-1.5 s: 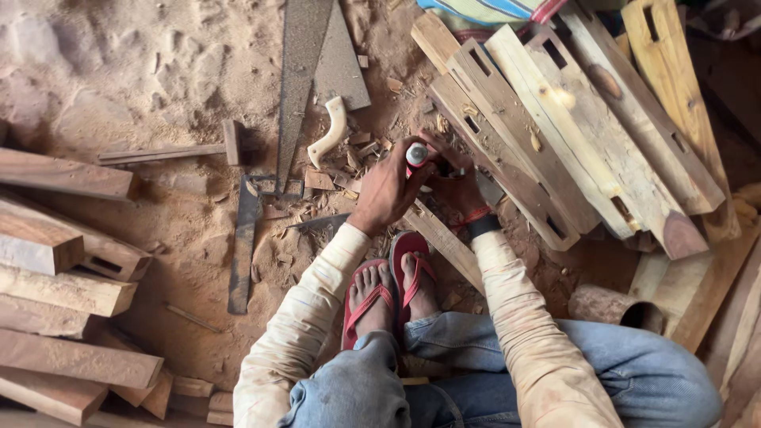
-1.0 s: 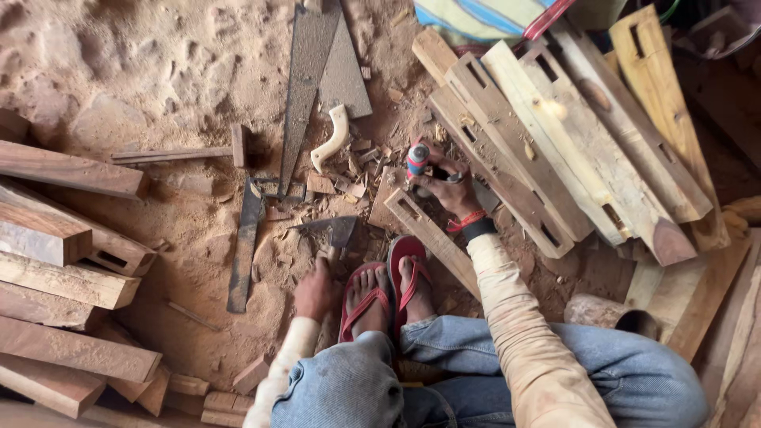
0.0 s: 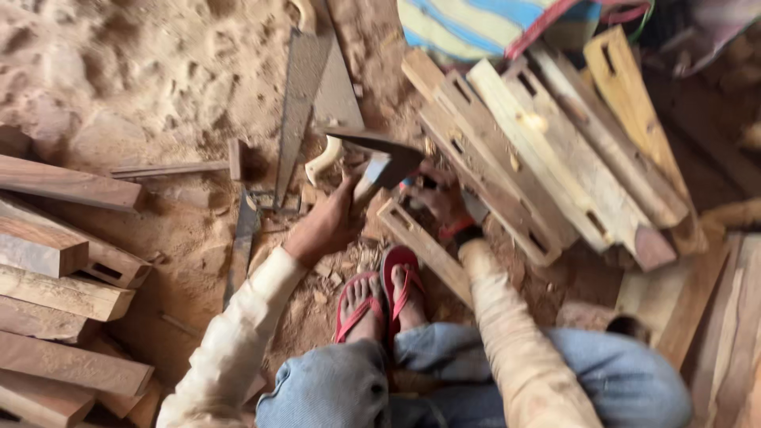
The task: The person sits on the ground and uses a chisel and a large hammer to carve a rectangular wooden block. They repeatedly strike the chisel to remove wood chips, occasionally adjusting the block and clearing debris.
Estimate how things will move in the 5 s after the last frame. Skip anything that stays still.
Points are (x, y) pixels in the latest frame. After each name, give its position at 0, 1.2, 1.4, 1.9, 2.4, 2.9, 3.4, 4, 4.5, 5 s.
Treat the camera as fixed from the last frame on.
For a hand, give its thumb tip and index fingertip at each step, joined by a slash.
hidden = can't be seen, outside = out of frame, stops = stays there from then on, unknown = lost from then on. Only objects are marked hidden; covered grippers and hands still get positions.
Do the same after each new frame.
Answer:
adze-style hammer with wooden handle: (369, 178) (300, 227) (300, 227) (300, 227) (300, 227) (300, 227) (300, 227) (313, 269) (301, 223) (348, 198)
chisel with red and blue handle: (408, 184) (409, 183) (416, 180) (394, 180) (411, 194) (406, 191) (395, 177) (392, 181) (391, 177) (392, 186)
thin dark pen-like tool with silver end: (428, 183) (433, 190) (437, 187) (456, 193) (448, 191) (440, 188) (426, 193) (420, 192) (416, 189) hidden
left hand: (363, 209)/(358, 177) (411, 197)/(386, 142) (426, 197)/(421, 161) (404, 193)/(394, 156) (415, 206)/(413, 175) (418, 199)/(411, 170) (405, 184)/(395, 158) (329, 297)/(310, 294) (322, 265)/(307, 257) (343, 230)/(330, 210)
right hand: (408, 192)/(405, 176) (403, 194)/(404, 172) (415, 181)/(413, 172) (444, 169)/(442, 190) (423, 177)/(420, 182) (422, 174)/(416, 181) (397, 194)/(397, 171) (394, 192)/(394, 179) (390, 189)/(393, 174) (389, 185)/(389, 169)

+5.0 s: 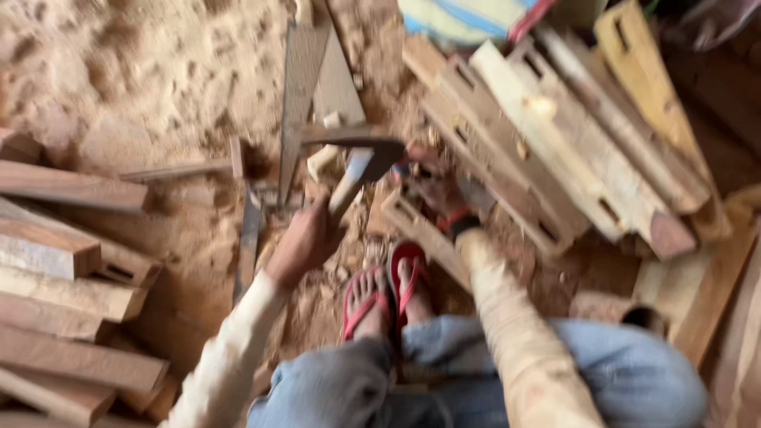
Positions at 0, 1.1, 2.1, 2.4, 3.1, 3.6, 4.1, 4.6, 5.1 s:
adze-style hammer with wooden handle: (351, 184) (319, 250) (316, 251) (316, 251) (316, 251) (316, 251) (322, 258) (308, 234) (340, 190)
chisel with red and blue handle: (402, 169) (411, 163) (388, 184) (383, 181) (395, 175) (388, 172) (390, 171) (390, 164) (401, 169)
thin dark pen-like tool with silver end: hidden (442, 177) (466, 183) (461, 180) (434, 172) (428, 178) (422, 177) (420, 171) (427, 172)
left hand: (351, 216)/(337, 196) (337, 255)/(327, 249) (406, 188)/(393, 167) (396, 189)/(385, 165) (407, 183)/(391, 161) (401, 176)/(379, 156) (336, 287)/(314, 275) (330, 271)/(319, 248) (340, 224)/(334, 214)
right hand: (399, 167)/(398, 151) (411, 175)/(413, 159) (457, 163)/(449, 158) (437, 164)/(433, 162) (413, 177)/(404, 156) (403, 184)/(398, 159) (394, 186)/(395, 165) (391, 177)/(395, 160) (399, 163)/(386, 155)

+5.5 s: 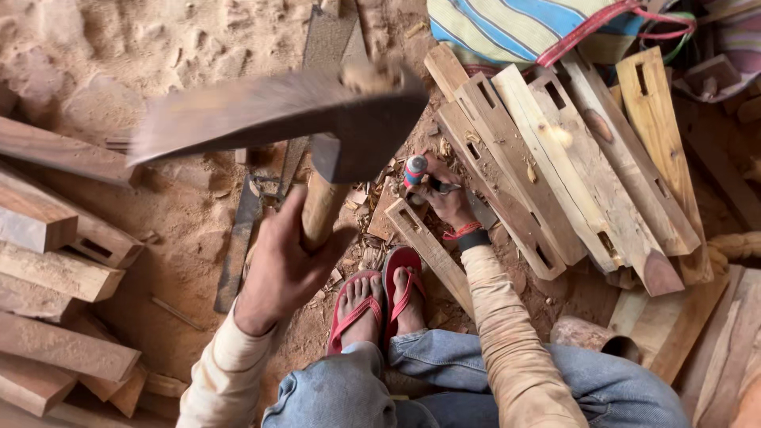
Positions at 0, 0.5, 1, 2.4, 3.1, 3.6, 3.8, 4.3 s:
adze-style hammer with wooden handle: (327, 184) (345, 214) (324, 264) (315, 235) (315, 235) (315, 235) (315, 235) (323, 258)
chisel with red and blue handle: (414, 174) (416, 171) (411, 171) (389, 172) (418, 180) (407, 182) (411, 178) (413, 178)
thin dark pen-like tool with silver end: (442, 185) (441, 183) (440, 188) (463, 195) (462, 190) (449, 189) stops
left hand: (348, 236)/(326, 210) (351, 251)/(339, 240) (340, 270)/(321, 263) (407, 180)/(391, 157) (433, 187)/(413, 162) (422, 184)/(400, 173) (426, 186)/(409, 163) (331, 265)/(315, 250)
right hand: (411, 189)/(416, 163) (417, 181)/(421, 164) (411, 186)/(415, 169) (444, 175)/(441, 186) (437, 169)/(433, 175) (429, 182)/(419, 168) (415, 190)/(415, 159) (412, 191)/(412, 171)

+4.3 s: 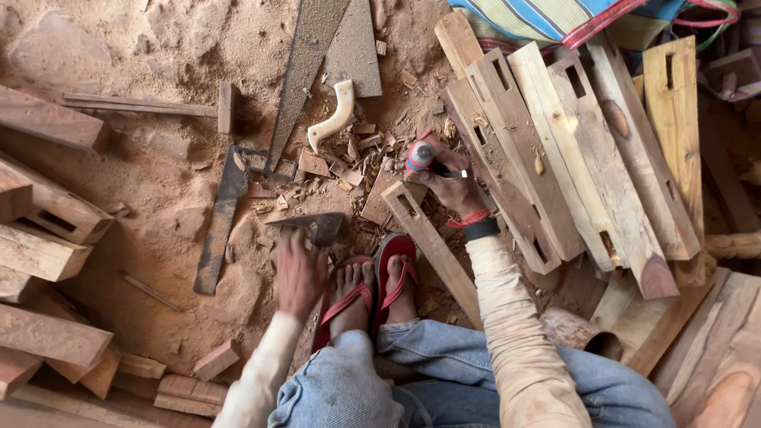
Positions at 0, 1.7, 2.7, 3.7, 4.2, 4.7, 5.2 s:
adze-style hammer with wooden handle: (316, 241) (376, 180) (316, 220) (328, 275) stops
chisel with red and blue handle: (416, 160) (421, 160) (439, 123) (405, 143) (417, 145) (420, 143) (414, 146)
thin dark pen-like tool with silver end: (449, 172) (432, 166) (465, 149) (481, 173) (457, 172) (452, 172) (451, 166)
left hand: (322, 246)/(306, 229) (317, 178)/(320, 170) (321, 248)/(309, 226) (418, 150)/(413, 125) (427, 150)/(422, 126) (432, 154)/(424, 129) (366, 192)/(353, 161)
right hand: (415, 175)/(415, 152) (400, 171)/(401, 154) (427, 145)/(429, 127) (452, 156)/(444, 141) (442, 153)/(426, 140) (416, 167)/(423, 142) (410, 161)/(416, 146)

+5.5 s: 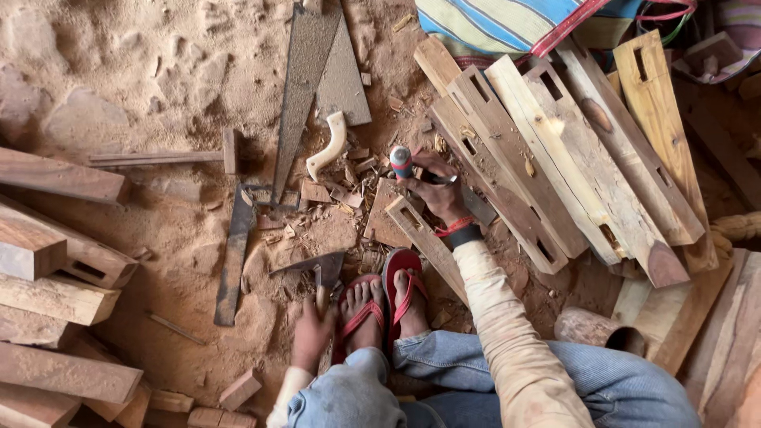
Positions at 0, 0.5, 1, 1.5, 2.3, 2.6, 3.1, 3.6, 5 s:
adze-style hammer with wooden handle: (322, 289) (304, 229) (351, 210) (316, 290) (301, 275) stops
chisel with red and blue handle: (401, 164) (403, 162) (407, 157) (452, 162) (388, 189) (397, 187) (418, 193) (414, 185) (413, 180)
thin dark pen-like tool with silver end: (438, 178) (439, 175) (442, 174) (482, 185) (484, 196) (471, 197) (461, 197) (457, 196) (446, 190)
left hand: (335, 307)/(321, 296) (340, 242)/(318, 201) (361, 234)/(346, 209) (333, 302)/(323, 298) (408, 193)/(387, 175) (410, 199)/(398, 177) (431, 205)/(418, 189) (424, 191)/(412, 175) (422, 186)/(410, 174)
right hand: (404, 182)/(407, 165) (403, 181)/(408, 164) (409, 168)/(413, 152) (447, 176)/(446, 165) (471, 169)/(470, 187) (452, 181)/(457, 199) (440, 181)/(444, 196) (419, 189)/(428, 175) (416, 188)/(414, 168)

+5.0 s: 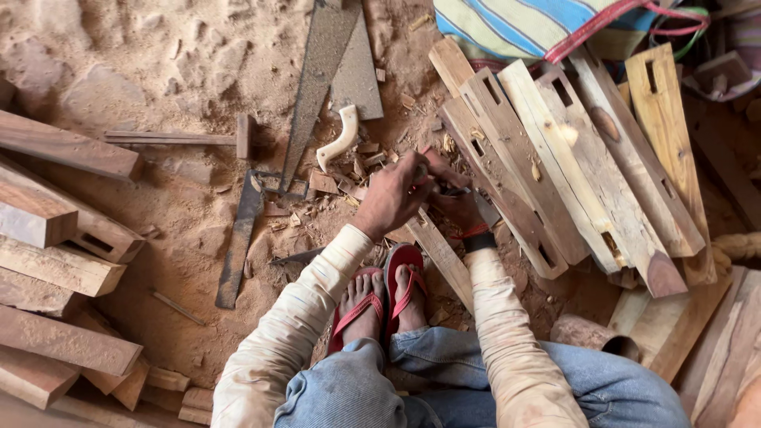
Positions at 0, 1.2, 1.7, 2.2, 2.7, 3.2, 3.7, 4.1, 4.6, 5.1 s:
adze-style hammer with wooden handle: (300, 262) (326, 254) (375, 194) (307, 182) (332, 260) (314, 284) (330, 261) stops
chisel with red and blue handle: (420, 178) (416, 171) (416, 180) (416, 177) (418, 175) (420, 175) (433, 154) (378, 204) (387, 219) (408, 206)
thin dark pen-like tool with silver end: (452, 191) (448, 181) (442, 182) (449, 187) (449, 191) (454, 188) (472, 192) (502, 194) (474, 196) (467, 200)
left hand: (429, 184)/(418, 171) (342, 275)/(329, 249) (366, 215)/(361, 195) (362, 202)/(355, 207) (341, 280)/(326, 273) (324, 287)/(306, 289) (456, 151)/(442, 136) (403, 209)/(393, 202) (412, 215)/(405, 207) (435, 204)/(428, 198)
right hand: (422, 187)/(422, 168) (416, 186)/(416, 168) (412, 186)/(417, 167) (413, 191)/(417, 174) (416, 186)/(418, 170) (418, 190)/(421, 178) (444, 177)/(438, 160) (497, 170)/(489, 169) (458, 175)/(448, 183) (454, 182)/(441, 180)

